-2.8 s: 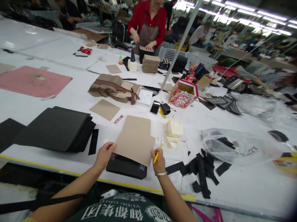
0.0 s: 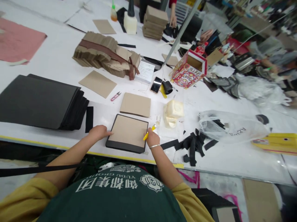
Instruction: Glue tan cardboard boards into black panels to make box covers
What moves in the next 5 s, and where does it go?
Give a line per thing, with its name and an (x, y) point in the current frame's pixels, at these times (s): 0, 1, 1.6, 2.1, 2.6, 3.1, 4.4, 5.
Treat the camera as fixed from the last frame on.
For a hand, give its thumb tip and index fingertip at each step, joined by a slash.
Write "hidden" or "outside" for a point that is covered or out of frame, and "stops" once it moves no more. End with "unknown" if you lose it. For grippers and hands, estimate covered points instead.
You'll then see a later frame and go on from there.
yellow-handled glue brush: (149, 132) (148, 121) (139, 120) (141, 121) (157, 130) (164, 151) (155, 127) (151, 123)
black fabric strip: (169, 144) (169, 144) (169, 144) (169, 144) (169, 144) (162, 149) (134, 126) (133, 120)
left hand: (112, 133)/(106, 134) (123, 141)/(127, 133) (121, 139)/(127, 131) (121, 139)/(128, 132) (121, 139)/(128, 132) (122, 140)/(128, 133) (124, 123)/(121, 125) (122, 117)/(119, 121)
right hand: (146, 133)/(149, 131) (145, 118)/(142, 119) (136, 120)/(134, 120) (137, 121)/(134, 120) (156, 129)/(154, 129) (161, 154)/(161, 151) (150, 127)/(151, 125) (147, 124)/(148, 122)

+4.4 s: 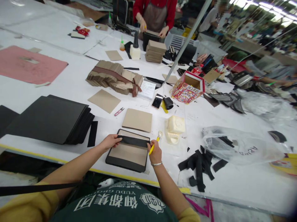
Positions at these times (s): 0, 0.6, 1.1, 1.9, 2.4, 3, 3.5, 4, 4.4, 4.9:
yellow-handled glue brush: (155, 144) (151, 139) (151, 139) (149, 146) (144, 150) (144, 157) (160, 154) (177, 164) (186, 172) (195, 189)
black fabric strip: (134, 142) (133, 136) (134, 136) (131, 137) (131, 137) hidden hidden hidden hidden hidden
black cover panel: (46, 118) (46, 118) (46, 118) (46, 118) (53, 119) (116, 148) (128, 152) stops
left hand: (124, 139)/(121, 141) (123, 132)/(119, 136) (123, 132)/(119, 136) (115, 144)/(117, 132) (23, 123)/(6, 114) (93, 150)/(95, 147) (115, 151)/(112, 146) (151, 158)/(149, 156) (170, 167)/(169, 165) (152, 148)/(151, 149)
right hand: (149, 144)/(151, 142) (147, 140)/(148, 137) (147, 140)/(148, 137) (149, 150)/(146, 145) (138, 150)/(141, 143) (137, 155)/(140, 152) (158, 153)/(157, 149) (185, 164)/(178, 162) (195, 174)/(188, 171) (193, 188)/(189, 182)

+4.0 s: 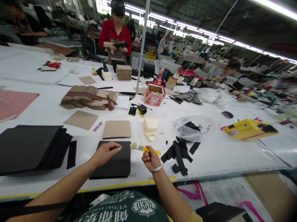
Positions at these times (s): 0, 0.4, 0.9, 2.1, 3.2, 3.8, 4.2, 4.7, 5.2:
yellow-handled glue brush: (146, 149) (151, 152) (157, 160) outside outside outside outside outside outside
left hand: (121, 148)/(122, 149) (135, 149)/(136, 150) (120, 140)/(121, 142) outside outside outside outside unknown
right hand: (151, 146)/(147, 147) (157, 151)/(153, 151) (156, 160)/(153, 158) (40, 216)/outside outside outside outside outside outside

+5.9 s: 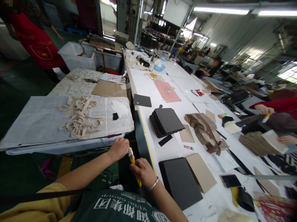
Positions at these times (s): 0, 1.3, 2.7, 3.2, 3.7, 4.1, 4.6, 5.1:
yellow-handled glue brush: (134, 165) (184, 174) outside outside (195, 173) (189, 168) (208, 195) (195, 209)
left hand: (129, 147)/(128, 148) (124, 150)/(123, 151) outside (193, 180)/(192, 179) (178, 196)/(183, 199) stops
right hand: (133, 169)/(130, 166) (193, 175)/(186, 173) outside outside (196, 171)/(192, 170) (191, 167)/(188, 166) (210, 193)/(205, 193) (193, 208)/(191, 204)

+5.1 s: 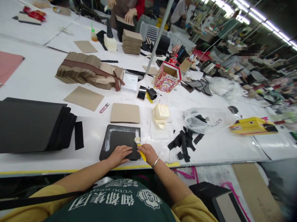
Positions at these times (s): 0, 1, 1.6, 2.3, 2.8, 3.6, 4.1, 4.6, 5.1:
yellow-handled glue brush: (140, 148) (119, 108) (132, 101) (144, 122) (124, 99) (146, 112) (150, 122) (157, 123) (144, 121)
tan cardboard board: (125, 113) (125, 113) (125, 113) (125, 113) (125, 113) (125, 113) (126, 113) (125, 101) (118, 113)
left hand: (129, 160)/(132, 152) (137, 122)/(134, 117) (137, 123)/(135, 119) unknown
right hand: (138, 151)/(137, 148) (116, 108)/(117, 109) (129, 100)/(129, 102) (141, 120)/(140, 118) (124, 97)/(123, 100) (144, 112)/(142, 114) (148, 120)/(146, 121) (155, 120)/(152, 120) (138, 120)/(140, 119)

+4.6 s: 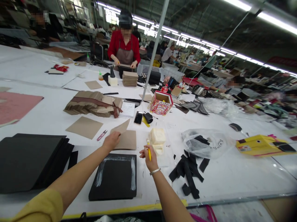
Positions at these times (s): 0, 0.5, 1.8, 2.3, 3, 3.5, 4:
yellow-handled glue brush: (149, 150) (136, 149) (138, 168) stops
tan cardboard board: (120, 129) (111, 142) (116, 171) stops
left hand: (118, 138)/(119, 137) (100, 152)/(97, 147) (94, 176)/(95, 180) (95, 176)/(95, 179) (93, 176)/(94, 179) (92, 177)/(93, 180) (95, 177)/(93, 182)
right hand: (146, 148)/(144, 147) (130, 148)/(132, 147) (134, 168)/(135, 168) (134, 170)/(135, 169) stops

